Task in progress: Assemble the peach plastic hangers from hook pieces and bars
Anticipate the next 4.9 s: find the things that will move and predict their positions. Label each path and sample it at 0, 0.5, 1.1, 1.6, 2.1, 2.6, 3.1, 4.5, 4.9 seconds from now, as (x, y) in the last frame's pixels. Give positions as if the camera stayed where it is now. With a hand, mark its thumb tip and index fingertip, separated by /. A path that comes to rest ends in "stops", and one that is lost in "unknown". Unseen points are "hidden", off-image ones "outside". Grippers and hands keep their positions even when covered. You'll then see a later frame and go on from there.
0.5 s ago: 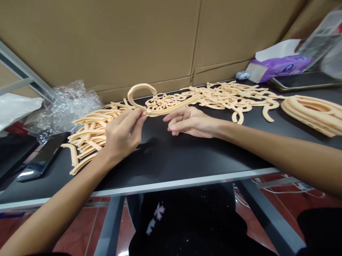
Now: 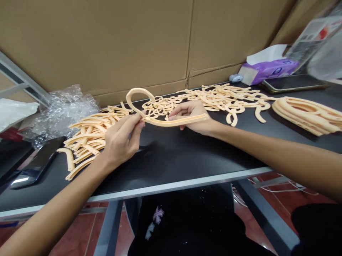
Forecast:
peach folding hanger with hook and two bars: (146, 119) (153, 126) (161, 134) (162, 137) (167, 135) (167, 137) (162, 132) (160, 130) (156, 128)
peach notched hanger end piece: hidden hidden hidden hidden hidden (203, 82) (192, 101) hidden hidden
left hand: (140, 124)/(147, 117) (147, 129)/(151, 121) (147, 136)/(165, 131) (156, 141)/(166, 134) (164, 138)/(167, 136) (200, 138)/(196, 134) (193, 136)/(193, 135) (190, 134)/(189, 138) (186, 133)/(186, 136)
right hand: (167, 120)/(170, 118) (195, 108)/(187, 110) (203, 96)/(198, 98) unknown

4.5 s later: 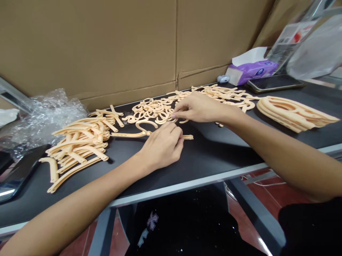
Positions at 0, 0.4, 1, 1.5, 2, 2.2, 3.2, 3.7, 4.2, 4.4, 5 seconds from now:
peach folding hanger with hook and two bars: (150, 134) (145, 132) (142, 128) (144, 129) (146, 129) (146, 128) (144, 130) (143, 130) (143, 130) (143, 130) (147, 132)
peach notched hanger end piece: hidden hidden (190, 126) (193, 129) (194, 130) (194, 130) (194, 130) (192, 129) (202, 123) (205, 122) (209, 133)
left hand: (180, 137)/(179, 141) (176, 136)/(176, 139) (172, 132)/(173, 134) (173, 132)/(173, 135) (174, 133)/(175, 136) (174, 133)/(175, 136) (172, 132)/(173, 135) (171, 132)/(173, 136) (173, 130)/(173, 136) (175, 129)/(174, 135) (178, 135)/(181, 138)
right hand: (173, 116)/(176, 120) (184, 113)/(179, 118) (184, 129)/(190, 127) (186, 129)/(192, 130) stops

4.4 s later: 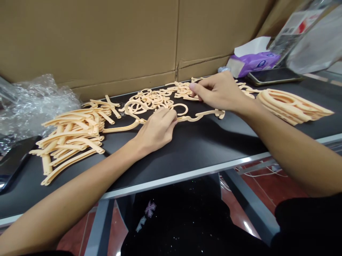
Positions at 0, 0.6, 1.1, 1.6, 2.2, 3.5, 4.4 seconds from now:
peach folding hanger with hook and two bars: (142, 122) (146, 124) (149, 124) (149, 123) (145, 120) (161, 69) (158, 84)
peach notched hanger end piece: (206, 113) (210, 124) (214, 126) (212, 124) (194, 118) hidden hidden
peach notched hanger end piece: hidden hidden hidden (174, 76) (173, 97) (113, 83) (105, 99)
left hand: (174, 120)/(173, 127) (177, 126)/(180, 130) (178, 127)/(184, 129) (178, 124)/(184, 127) (176, 104)/(176, 110) (119, 79)/(102, 78) (109, 100)/(108, 97)
right hand: (187, 89)/(192, 101) (196, 98)/(195, 99) (202, 84)/(200, 88) (180, 85)/(187, 92) (186, 95)/(181, 98) (183, 93)/(181, 95) (183, 98)/(182, 101)

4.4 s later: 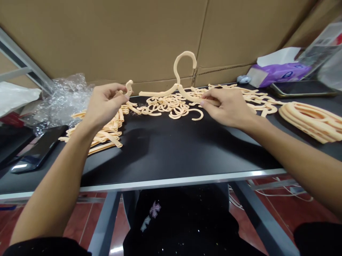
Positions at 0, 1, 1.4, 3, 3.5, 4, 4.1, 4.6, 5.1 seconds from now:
peach folding hanger with hook and two bars: (178, 87) (184, 92) (191, 96) hidden (183, 111) (183, 111) (182, 111) (182, 110) (187, 101)
peach notched hanger end piece: (128, 97) (142, 111) (149, 117) (144, 131) (144, 131) (144, 132) (144, 131) (146, 128) hidden
left hand: (132, 98)/(131, 95) (152, 115)/(148, 116) (152, 120)/(148, 124) (150, 131)/(154, 129) (150, 131)/(154, 130) (150, 131)/(151, 130) (150, 132)/(153, 132) (151, 129)/(152, 129) (150, 125)/(152, 128)
right hand: (201, 102)/(200, 105) (177, 99)/(187, 99) (185, 104)/(188, 105) unknown

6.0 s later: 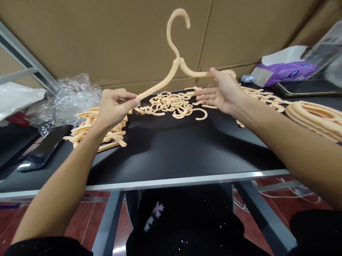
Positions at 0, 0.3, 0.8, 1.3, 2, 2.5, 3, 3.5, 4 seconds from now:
peach folding hanger with hook and two bars: (178, 61) (183, 73) (181, 77) (183, 77) (174, 89) (165, 98) (165, 128) (165, 135) (164, 138)
peach notched hanger end piece: (227, 73) (225, 63) hidden hidden hidden hidden hidden hidden hidden
left hand: (140, 101)/(140, 102) (142, 105)/(143, 106) (141, 106)/(141, 106) (136, 112)/(144, 105) (144, 106)/(145, 92) (149, 118)/(153, 113) (142, 126)/(148, 122) (143, 124)/(150, 118) (151, 121)/(151, 123)
right hand: (208, 69)/(203, 80) (213, 73)/(214, 70) (184, 99)/(193, 101) (190, 97)/(202, 100) (188, 105)/(194, 107) (180, 116)/(190, 114) (187, 141)/(194, 138) (190, 143)/(189, 139) (198, 145)/(195, 140)

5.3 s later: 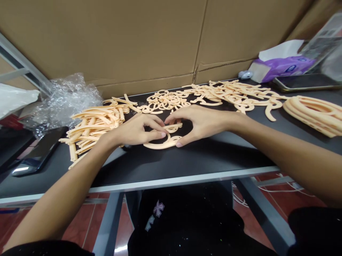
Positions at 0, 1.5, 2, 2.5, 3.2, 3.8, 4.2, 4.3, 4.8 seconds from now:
peach folding hanger with hook and two bars: (167, 138) hidden hidden (311, 103) stops
peach plastic hook piece: (152, 111) (152, 111) (152, 111) (152, 111) (158, 120) stops
peach plastic hook piece: (198, 111) (198, 111) (198, 111) (198, 111) (200, 117) (181, 119) stops
left hand: (165, 135)/(168, 138) (171, 133)/(174, 131) (170, 134)/(174, 131) (144, 115)/(148, 112) (157, 122)/(164, 120) (159, 125)/(161, 126) (141, 115)/(149, 115) (134, 114)/(142, 112) (123, 137)/(130, 130)

